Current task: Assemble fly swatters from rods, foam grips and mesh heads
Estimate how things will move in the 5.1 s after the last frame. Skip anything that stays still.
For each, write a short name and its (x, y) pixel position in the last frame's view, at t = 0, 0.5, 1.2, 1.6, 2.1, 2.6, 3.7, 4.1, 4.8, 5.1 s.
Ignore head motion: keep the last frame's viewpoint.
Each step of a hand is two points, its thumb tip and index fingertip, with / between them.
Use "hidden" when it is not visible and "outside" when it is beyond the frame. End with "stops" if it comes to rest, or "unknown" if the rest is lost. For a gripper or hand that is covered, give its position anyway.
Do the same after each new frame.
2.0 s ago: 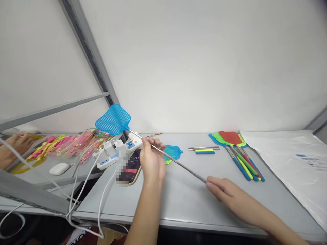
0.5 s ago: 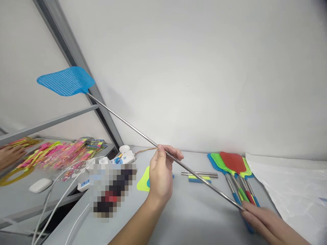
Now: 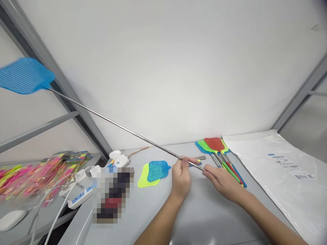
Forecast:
blue telescopic fly swatter: (125, 129) (158, 122) (152, 131) (151, 131) (169, 139) (171, 131) (180, 129) (181, 131) (232, 140) (234, 141)
left hand: (188, 158)/(199, 162) (165, 151)/(173, 154) (195, 160)/(195, 174) (164, 150)/(168, 164) (191, 160)/(192, 174) (152, 148)/(162, 157) (178, 154)/(188, 155) (171, 151)/(178, 154) (208, 169)/(212, 165) (229, 172)/(237, 163)
right hand: (205, 171)/(210, 179) (214, 178)/(218, 186) (211, 179)/(214, 186) (216, 179)/(221, 186) (209, 177)/(214, 183) (213, 175)/(222, 182) (199, 169)/(204, 179) (194, 168)/(194, 172) (241, 162)/(242, 167) (236, 162)/(238, 169)

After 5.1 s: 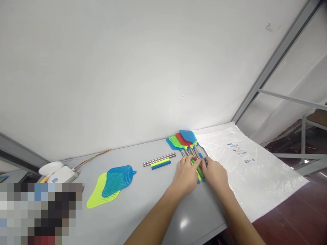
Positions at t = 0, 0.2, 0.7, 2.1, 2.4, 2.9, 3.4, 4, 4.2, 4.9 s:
telescopic metal rod: (159, 159) (159, 159) (159, 159) (153, 153) (166, 147) (173, 159) (154, 170) (149, 172) (155, 172) (153, 177)
blue foam grip: (161, 165) (161, 165) (161, 165) (161, 165) (161, 165) (158, 183) (152, 196) (154, 188) (154, 188) (153, 192)
left hand: (194, 172)/(202, 161) (191, 169)/(199, 162) (194, 168)/(195, 162) (148, 182)/(151, 175) (154, 179)/(154, 173) (154, 188)/(157, 184) (158, 191)/(159, 189) (157, 185)/(160, 183) (156, 187)/(159, 185) (155, 188)/(159, 176)
right hand: (202, 159)/(204, 165) (200, 160)/(202, 164) (202, 160)/(199, 159) (149, 154)/(149, 154) (162, 147)/(163, 143) (175, 141)/(174, 154) (157, 148)/(157, 168) (145, 163)/(153, 175) (144, 170)/(153, 182) (143, 175)/(146, 188)

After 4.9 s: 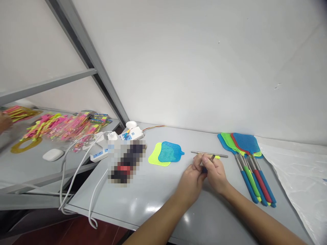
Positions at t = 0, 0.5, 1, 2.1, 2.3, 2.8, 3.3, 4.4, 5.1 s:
telescopic metal rod: (208, 163) (208, 162) (204, 161) (176, 176) (168, 175) (164, 175) (166, 176) (167, 177) (168, 180)
blue foam grip: (200, 176) hidden hidden (163, 216) (160, 214) (160, 214) (161, 216) (158, 221) (158, 224)
blue mesh swatter head: (170, 152) (170, 152) (170, 152) (170, 152) (167, 153) (175, 140) (169, 146) (174, 148) (176, 147)
left hand: (204, 173)/(211, 165) (203, 173)/(211, 166) (205, 174)/(208, 157) (175, 179)/(179, 190) (167, 176)/(173, 186) (163, 175)/(170, 185) (166, 178)/(172, 187) (166, 177)/(175, 186) (167, 176)/(175, 187)
right hand: (204, 157)/(203, 170) (203, 157)/(202, 170) (198, 157)/(195, 166) (180, 158)/(175, 162) (170, 166)/(171, 151) (178, 149)/(173, 148) (172, 153)/(169, 152) (174, 156)/(174, 156) (177, 156)/(174, 155)

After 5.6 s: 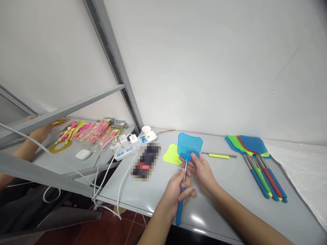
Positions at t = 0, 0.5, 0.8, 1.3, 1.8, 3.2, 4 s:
telescopic metal rod: (185, 173) (190, 168) (200, 169) (206, 169) (220, 181) (222, 185) (215, 181)
blue foam grip: (180, 207) (181, 205) (198, 205) (216, 179) hidden (251, 190) hidden
blue mesh swatter head: (190, 146) (198, 144) (204, 143) (186, 144) (196, 170) (193, 178) (188, 164)
left hand: (184, 168)/(191, 174) (191, 165)/(194, 175) (201, 164)/(205, 172) (204, 165)/(207, 161) (205, 192)/(211, 188) (212, 185)/(212, 184) (205, 178)/(202, 179)
right hand: (192, 153)/(189, 153) (197, 153)/(195, 153) (207, 154)/(203, 157) (211, 177)/(204, 170) (226, 185)/(223, 184) (223, 187)/(221, 186) (228, 186)/(229, 190)

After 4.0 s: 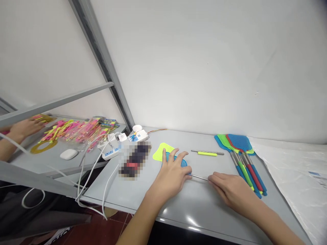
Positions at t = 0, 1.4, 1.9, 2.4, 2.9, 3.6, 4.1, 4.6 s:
telescopic metal rod: (200, 178) (215, 188) (202, 174) (198, 157) (190, 147) (187, 137) (175, 140) (175, 142)
blue foam grip: hidden (282, 218) (281, 233) hidden hidden hidden hidden (263, 192)
blue mesh swatter head: (175, 162) (162, 167) (160, 144) (164, 124) (150, 115) (141, 93) (115, 95) (112, 97)
left hand: (191, 175)/(188, 176) (190, 180)/(198, 184) (202, 187)/(202, 178) (206, 161)/(216, 168) (196, 147)/(205, 151) (204, 144)/(213, 150) (176, 138)/(185, 143) (182, 143)/(192, 149)
right hand: (212, 182)/(213, 187) (226, 196)/(227, 195) (220, 192)/(216, 187) (214, 176)/(210, 177) (218, 170)/(223, 180) (217, 167)/(225, 177) (223, 174)/(231, 184) (217, 170)/(223, 178)

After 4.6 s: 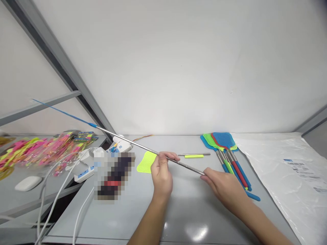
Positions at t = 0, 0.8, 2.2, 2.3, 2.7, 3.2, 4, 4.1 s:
telescopic metal rod: (156, 153) (158, 151) (138, 132) (142, 131) (149, 129) (153, 141) (166, 147) (165, 148)
blue foam grip: (248, 194) (266, 199) hidden hidden hidden (218, 172) (214, 174) (214, 175)
blue mesh swatter head: (66, 114) (60, 105) (45, 80) (51, 74) (58, 65) (69, 96) (102, 112) (102, 113)
left hand: (162, 154)/(173, 159) (183, 158)/(194, 163) (173, 147)/(182, 151) (182, 150)/(191, 156) (188, 151)/(199, 151) (165, 142)/(177, 148) (163, 143)/(175, 144) (156, 142)/(168, 143)
right hand: (202, 176)/(210, 183) (217, 179)/(223, 186) (211, 171)/(214, 177) (209, 171)/(212, 177) (208, 168)/(208, 173) (215, 173)/(216, 178) (211, 175)/(213, 181) (210, 176)/(212, 183)

